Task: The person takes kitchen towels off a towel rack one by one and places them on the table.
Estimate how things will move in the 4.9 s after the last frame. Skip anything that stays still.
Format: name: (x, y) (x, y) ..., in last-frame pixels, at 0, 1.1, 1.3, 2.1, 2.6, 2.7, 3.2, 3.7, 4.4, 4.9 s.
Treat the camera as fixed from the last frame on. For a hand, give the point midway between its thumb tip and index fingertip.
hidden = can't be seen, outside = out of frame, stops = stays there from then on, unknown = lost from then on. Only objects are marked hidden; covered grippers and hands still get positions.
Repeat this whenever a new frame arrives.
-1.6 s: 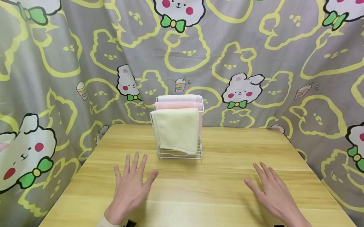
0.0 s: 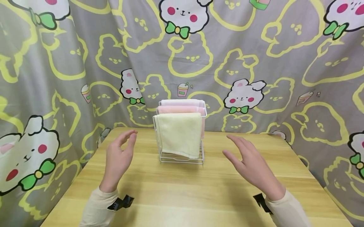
left hand: (135, 133) (147, 132) (148, 132) (153, 131) (156, 131) stops
right hand: (227, 144) (199, 119) (195, 116) (184, 111) (180, 112) (180, 113) (181, 116) (181, 117) (181, 116) (182, 113)

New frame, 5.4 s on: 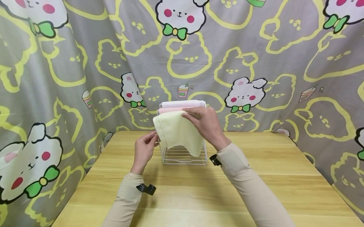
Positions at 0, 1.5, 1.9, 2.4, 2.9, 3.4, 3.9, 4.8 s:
pale yellow towel: (180, 130) (181, 131) (182, 137) (184, 141) (188, 164) (189, 166) (189, 177) (184, 196)
right hand: (182, 113) (188, 115) (189, 122) (191, 129) (194, 138) (194, 146) (192, 158) (182, 174)

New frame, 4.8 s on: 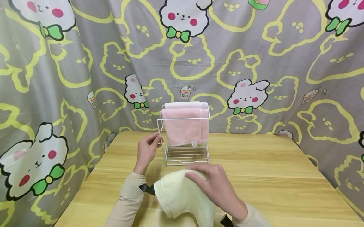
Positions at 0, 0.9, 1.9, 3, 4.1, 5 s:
pale yellow towel: (186, 195) (188, 188) stops
right hand: (185, 174) (190, 163) (193, 166) (196, 162) (194, 137) (193, 111)

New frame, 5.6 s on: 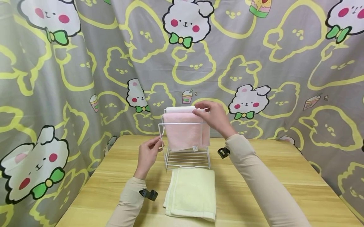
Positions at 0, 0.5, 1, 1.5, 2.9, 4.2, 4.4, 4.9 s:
pink towel: (187, 131) (187, 131) (187, 131) (187, 131) (187, 123) (189, 114) (190, 116) (190, 124)
right hand: (194, 108) (190, 114) (188, 116) (189, 114) (194, 103) (203, 102) (205, 107) (211, 119)

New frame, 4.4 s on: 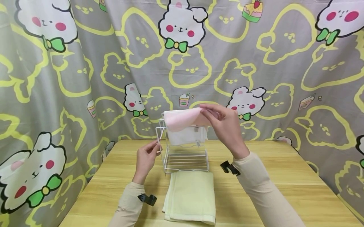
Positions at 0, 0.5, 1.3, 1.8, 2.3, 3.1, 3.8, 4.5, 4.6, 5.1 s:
pink towel: (185, 119) (186, 126) (197, 138) (216, 180) (225, 188) (233, 206) (237, 210) (245, 209) (245, 207) (241, 198)
right hand: (200, 109) (206, 121) (218, 132) (226, 153) (235, 167) (241, 186) (245, 190) (252, 187) (251, 184) (245, 172)

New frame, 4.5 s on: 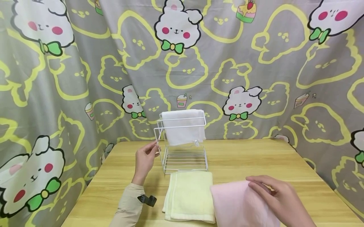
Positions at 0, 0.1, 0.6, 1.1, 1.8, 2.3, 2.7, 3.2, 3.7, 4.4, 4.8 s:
pink towel: (242, 206) (243, 204) (239, 196) (240, 197) stops
right hand: (249, 184) (249, 181) (243, 170) (240, 171) (236, 174) (235, 176) (234, 174) (232, 155) (221, 136) (201, 116) (190, 113)

